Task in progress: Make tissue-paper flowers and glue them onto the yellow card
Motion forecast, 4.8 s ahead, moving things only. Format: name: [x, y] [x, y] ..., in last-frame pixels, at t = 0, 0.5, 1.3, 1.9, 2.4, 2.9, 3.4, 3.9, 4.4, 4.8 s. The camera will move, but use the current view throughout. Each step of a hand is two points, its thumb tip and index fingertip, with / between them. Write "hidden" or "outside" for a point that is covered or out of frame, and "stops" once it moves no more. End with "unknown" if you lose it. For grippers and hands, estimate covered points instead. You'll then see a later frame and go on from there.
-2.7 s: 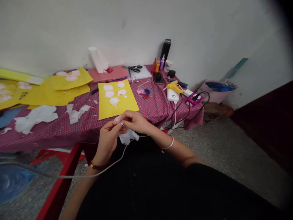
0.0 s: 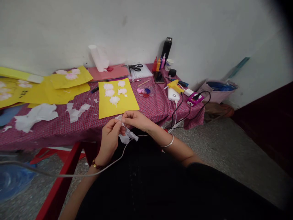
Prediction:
white tissue sheet: [127, 133] [125, 128] [120, 123] [123, 121] [125, 129] [122, 142] [120, 143] [120, 143] [128, 139] [122, 144]
left hand: [122, 121]/[122, 126] [114, 122]/[115, 126] [108, 122]/[110, 123] [125, 129]/[128, 118] [117, 127]/[115, 125] [123, 132]/[121, 128] [121, 131]/[117, 132] [115, 127]/[114, 129] [122, 135]/[123, 135] [120, 133]/[121, 132]
right hand: [121, 120]/[124, 122] [126, 110]/[129, 113] [123, 119]/[124, 120] [124, 118]/[124, 117] [130, 114]/[124, 104] [125, 128]/[118, 116] [123, 123]/[125, 122] [121, 119]/[121, 118] [124, 114]/[124, 114] [130, 137]/[127, 131]

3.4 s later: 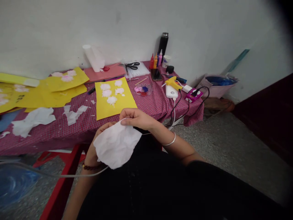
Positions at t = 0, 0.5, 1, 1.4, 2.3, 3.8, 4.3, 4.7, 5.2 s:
white tissue sheet: [117, 144] [117, 144] [125, 140] [119, 145] [122, 143] [129, 139] [125, 138] [129, 126] [125, 133]
left hand: [118, 132]/[114, 134] [112, 128]/[111, 130] [119, 136]/[120, 136] [117, 134]/[117, 133] [124, 134]/[120, 132] [123, 140]/[119, 139] [120, 135]/[119, 127] [120, 131]/[119, 136] [122, 130]/[122, 124]
right hand: [120, 123]/[121, 122] [117, 120]/[117, 119] [120, 115]/[121, 115] [127, 138]/[124, 131] [122, 130]/[123, 128] [122, 122]/[124, 122] [125, 121]/[123, 117] [126, 112]/[127, 112] [120, 121]/[121, 121]

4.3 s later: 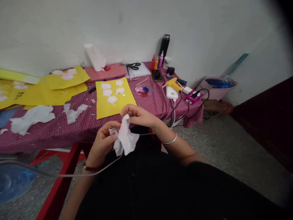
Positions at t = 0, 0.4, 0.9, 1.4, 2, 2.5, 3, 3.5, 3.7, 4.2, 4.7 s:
white tissue sheet: [125, 137] [130, 126] [126, 132] [106, 111] [115, 112] [112, 115] [110, 107] stops
white tissue piece: hidden hidden hidden hidden [125, 120] [120, 123] [118, 113] [122, 125] [123, 125] stops
left hand: [121, 134]/[120, 127] [121, 131]/[119, 136] [123, 130]/[122, 123] [96, 115]/[97, 108] [122, 125]/[122, 125] [117, 126]/[120, 121] [117, 117]/[120, 119] [123, 114]/[126, 117] [126, 112]/[124, 115] [127, 109]/[127, 112] [127, 110]/[127, 113]
right hand: [126, 121]/[124, 116] [127, 111]/[128, 111] [121, 120]/[122, 120] [127, 110]/[128, 112] [126, 120]/[123, 118] [122, 120]/[124, 120] [117, 114]/[120, 116] [124, 110]/[125, 112] [125, 111]/[125, 111] [127, 109]/[128, 109] [127, 109]/[128, 110]

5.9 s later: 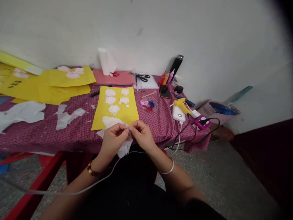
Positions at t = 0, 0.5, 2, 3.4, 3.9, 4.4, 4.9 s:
white tissue sheet: [110, 123] [110, 123] [110, 123] [133, 124] [132, 133] [132, 128] [134, 132]
left hand: [130, 130]/[129, 133] [130, 131]/[129, 133] [129, 135]/[126, 137] [132, 130]/[127, 135] [131, 134]/[128, 127] [121, 131]/[119, 124] [132, 119]/[129, 123]
right hand: [129, 127]/[131, 130] [128, 127]/[131, 130] [127, 135]/[128, 133] [142, 129]/[144, 129] [146, 128]/[144, 124] [146, 125]/[149, 127] [142, 134]/[147, 135]

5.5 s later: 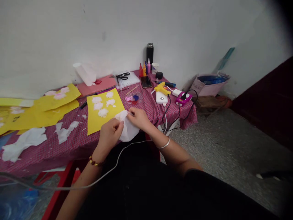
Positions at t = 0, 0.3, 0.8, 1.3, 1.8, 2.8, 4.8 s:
white tissue sheet: [127, 126] [125, 129] [129, 132] [123, 131] [118, 124] [91, 129] [103, 126]
white tissue piece: hidden hidden hidden [132, 121] [132, 115] [134, 111] [139, 111]
left hand: [122, 123]/[117, 131] [121, 123]/[117, 124] [125, 126]/[123, 126] [121, 126]/[119, 122] [111, 123]/[108, 118] [83, 125]/[82, 124] unknown
right hand: [127, 115]/[130, 117] [128, 116]/[131, 118] [127, 115]/[129, 117] [127, 119]/[127, 117] [133, 111]/[134, 109] [136, 103]/[137, 98] [116, 125]/[121, 123]

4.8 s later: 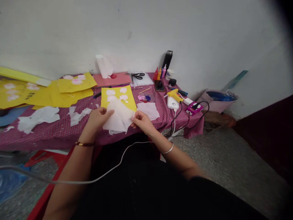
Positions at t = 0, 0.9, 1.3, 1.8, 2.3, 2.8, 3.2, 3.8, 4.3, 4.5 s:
white tissue sheet: [119, 117] [124, 117] [128, 121] [132, 121] [133, 124] [131, 122] [126, 124] [124, 124] [123, 116] [124, 117]
right hand: [130, 119]/[134, 118] [139, 104]/[141, 108] [137, 108]/[140, 112] [139, 116]/[139, 105] [138, 116]/[136, 116] [135, 121]/[135, 110] [132, 125]/[128, 121] [131, 124]/[130, 125] [134, 121]/[129, 118] [135, 121]/[129, 120]

